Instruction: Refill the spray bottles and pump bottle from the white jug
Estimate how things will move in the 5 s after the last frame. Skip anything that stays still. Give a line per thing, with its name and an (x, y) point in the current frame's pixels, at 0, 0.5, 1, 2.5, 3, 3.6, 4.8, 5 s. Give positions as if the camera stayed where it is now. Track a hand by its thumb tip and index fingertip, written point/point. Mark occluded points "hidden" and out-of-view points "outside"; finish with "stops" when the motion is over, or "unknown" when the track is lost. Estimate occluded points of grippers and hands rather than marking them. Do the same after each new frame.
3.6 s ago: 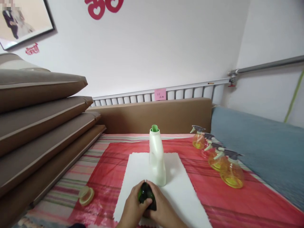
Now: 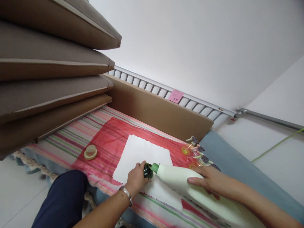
white detergent jug: (197, 191) (198, 192) (200, 193) (202, 194) stops

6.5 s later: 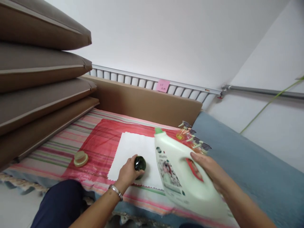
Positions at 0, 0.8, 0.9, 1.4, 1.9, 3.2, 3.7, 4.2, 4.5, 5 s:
white detergent jug: (183, 174) (168, 143) (169, 143) (173, 147) stops
dark green pump bottle: (140, 165) (140, 167) (140, 166) (137, 160) (152, 162) (155, 162) stops
left hand: (142, 171)/(137, 155) (142, 172)/(136, 154) (142, 173)/(136, 155) (141, 162)/(132, 152) (157, 168)/(146, 150) (159, 141)/(154, 140) (152, 148)/(147, 143) (152, 149)/(146, 137) stops
right hand: (191, 153)/(194, 165) (169, 151)/(169, 153) (169, 152)/(169, 153) (181, 157)/(180, 153) (159, 158)/(150, 158) stops

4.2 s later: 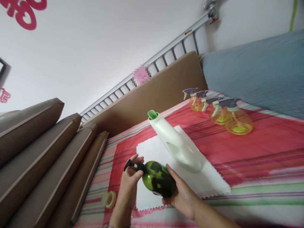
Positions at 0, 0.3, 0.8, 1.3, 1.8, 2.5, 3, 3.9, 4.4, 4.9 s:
dark green pump bottle: (158, 179) (158, 179) (158, 179) (158, 179) (158, 179) (158, 184) (151, 179) (152, 182) (152, 183) (153, 186)
left hand: (141, 169)/(136, 155) (141, 169)/(135, 153) (140, 169)/(132, 154) (142, 169)/(134, 155) (141, 169)/(136, 157) (142, 172)/(138, 158) (132, 171)/(127, 156) (132, 174)/(131, 162) (132, 173)/(131, 162) (135, 177)/(134, 163)
right hand: (165, 165)/(155, 173) (165, 165)/(155, 172) (165, 164)/(155, 172) (165, 165)/(155, 173) (165, 165)/(155, 174) (163, 167)/(151, 183) (162, 178)/(150, 177) (163, 169)/(149, 190) (163, 169)/(149, 190) (163, 171)/(150, 197)

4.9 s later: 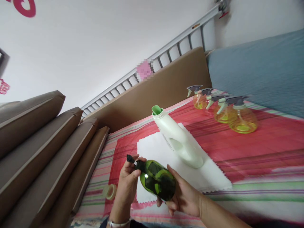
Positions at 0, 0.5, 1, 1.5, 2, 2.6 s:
left hand: (139, 170)/(137, 157) (141, 165)/(139, 159) (140, 175)/(141, 165) (140, 172)/(139, 162) (144, 173)/(141, 164) (151, 169)/(148, 161)
right hand: (166, 166)/(153, 190) (166, 164)/(153, 183) (166, 166)/(156, 195) (167, 165)/(153, 180) (167, 166)/(155, 185) (163, 168)/(162, 163)

